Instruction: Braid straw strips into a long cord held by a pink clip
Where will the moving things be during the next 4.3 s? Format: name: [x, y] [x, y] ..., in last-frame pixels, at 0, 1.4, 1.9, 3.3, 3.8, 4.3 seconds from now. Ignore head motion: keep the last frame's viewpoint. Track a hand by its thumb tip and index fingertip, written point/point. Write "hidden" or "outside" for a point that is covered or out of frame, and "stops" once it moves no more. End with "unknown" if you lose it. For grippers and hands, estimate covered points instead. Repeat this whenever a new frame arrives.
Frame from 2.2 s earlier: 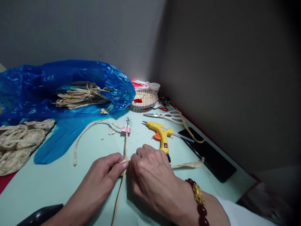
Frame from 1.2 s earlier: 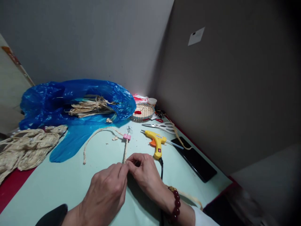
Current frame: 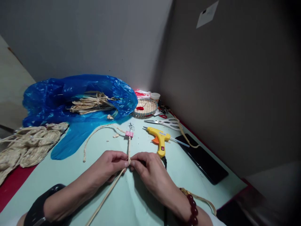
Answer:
braided straw cord: [129, 146] [126, 150] [124, 150] [129, 146] [132, 144] [132, 145]
left hand: [132, 161]/[131, 167] [129, 164]/[126, 170] [129, 164]/[124, 169] [133, 184]/[138, 183] [136, 162]/[132, 162] [137, 159]/[131, 169]
right hand: [134, 161]/[128, 168] [129, 183]/[124, 177] [135, 165]/[133, 163] [127, 165]/[128, 167] [132, 161]/[135, 164] [133, 165]/[135, 157]

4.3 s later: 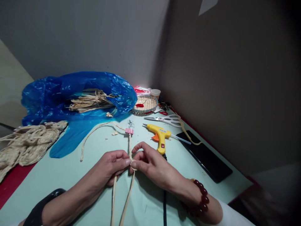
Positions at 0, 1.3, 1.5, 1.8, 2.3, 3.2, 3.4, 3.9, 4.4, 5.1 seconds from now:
braided straw cord: [130, 143] [125, 145] [125, 144] [125, 144] [127, 143] [127, 144] [128, 144] [130, 144] [129, 144] [124, 147]
left hand: [135, 157]/[130, 167] [131, 162]/[125, 171] [130, 164]/[126, 175] [125, 164]/[119, 177] [124, 164]/[119, 181] [127, 188]/[132, 176] [124, 161]/[126, 164] [134, 164]/[125, 172] [131, 166]/[123, 178] [131, 166]/[121, 178]
right hand: [131, 163]/[133, 156] [135, 163]/[133, 156] [125, 164]/[123, 174] [130, 166]/[128, 172] [130, 164]/[131, 171] [125, 166]/[127, 170] [128, 164]/[132, 167] [135, 166]/[132, 172] [134, 169]/[134, 177] [128, 195]/[125, 186]

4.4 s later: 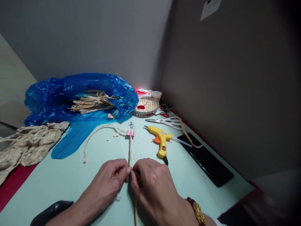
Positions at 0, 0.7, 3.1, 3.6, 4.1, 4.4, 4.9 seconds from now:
braided straw cord: [130, 146] [126, 149] hidden hidden [118, 136] [114, 128] [113, 120]
right hand: [136, 172]/[136, 179] [130, 198]/[126, 189] [133, 132]/[128, 132] [133, 134]/[131, 132] [132, 134]/[132, 133] stops

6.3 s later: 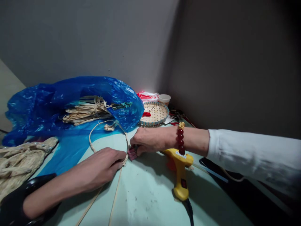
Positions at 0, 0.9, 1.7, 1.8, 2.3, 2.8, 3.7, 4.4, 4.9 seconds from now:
braided straw cord: [123, 131] [113, 130] [118, 130] [119, 130] [121, 131] [122, 129] [119, 131] [112, 139] [113, 138]
pink binder clip: [132, 153] [131, 152] [129, 151] [128, 150] [129, 152] [131, 152] [127, 152] [130, 159] [130, 159]
left hand: [125, 161]/[117, 170] [119, 168]/[109, 177] [121, 169]/[113, 176] [121, 169]/[114, 176] [122, 169]/[116, 175] [125, 172]/[117, 178] [125, 173]/[117, 179] [131, 178]/[123, 186] [128, 180]/[123, 195]
right hand: [140, 155]/[137, 153] [132, 148]/[127, 144] unknown

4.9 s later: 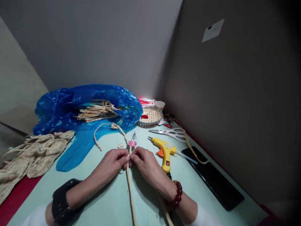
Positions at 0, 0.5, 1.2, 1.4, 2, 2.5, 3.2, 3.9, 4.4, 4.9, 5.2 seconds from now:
single straw strip: [191, 149] [191, 149] [191, 149] [191, 149] [191, 149] [191, 149] [191, 149] [191, 149] [191, 149] [179, 129] [173, 138]
left hand: [131, 157]/[127, 167] [129, 157]/[123, 165] [126, 171]/[133, 168] [128, 175]/[134, 172] [135, 158]/[132, 166] [133, 158]/[128, 165] [134, 158]/[129, 164] [135, 158]/[131, 164] unknown
right hand: [133, 155]/[132, 162] [133, 158]/[134, 160] [133, 158]/[133, 161] [132, 160]/[132, 162] [134, 158]/[135, 162] [140, 158]/[140, 166] unknown

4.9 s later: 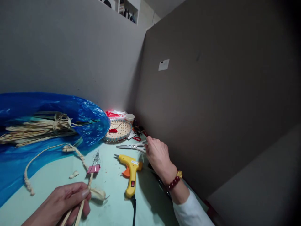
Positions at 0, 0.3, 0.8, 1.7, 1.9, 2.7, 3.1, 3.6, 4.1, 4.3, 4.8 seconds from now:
braided straw cord: [79, 154] [75, 156] [72, 156] [72, 155] [71, 154] [77, 155] [78, 155] [77, 156] [77, 155] [76, 155] [74, 156]
single straw strip: [146, 142] [139, 153] [116, 189] [87, 176] [82, 174] [146, 171] [144, 181] [145, 195] [141, 192] [141, 194] [140, 200]
left hand: [96, 189]/[85, 211] [93, 189]/[86, 202] [92, 189]/[87, 201] [91, 188]/[84, 202] [91, 189]/[87, 202] [93, 189]/[89, 201] [92, 189]/[87, 204] [92, 189]/[82, 208] [91, 189]/[82, 203] [90, 191]/[82, 202] [85, 191]/[80, 202]
right hand: [147, 146]/[146, 147] [151, 151]/[151, 150] [107, 180]/[101, 183] [100, 187]/[97, 185] [91, 182]/[87, 187] [109, 190]/[111, 201] [98, 189]/[104, 195] [95, 191]/[101, 200] [92, 199]/[90, 200] [94, 195]/[92, 198] [88, 186]/[88, 201]

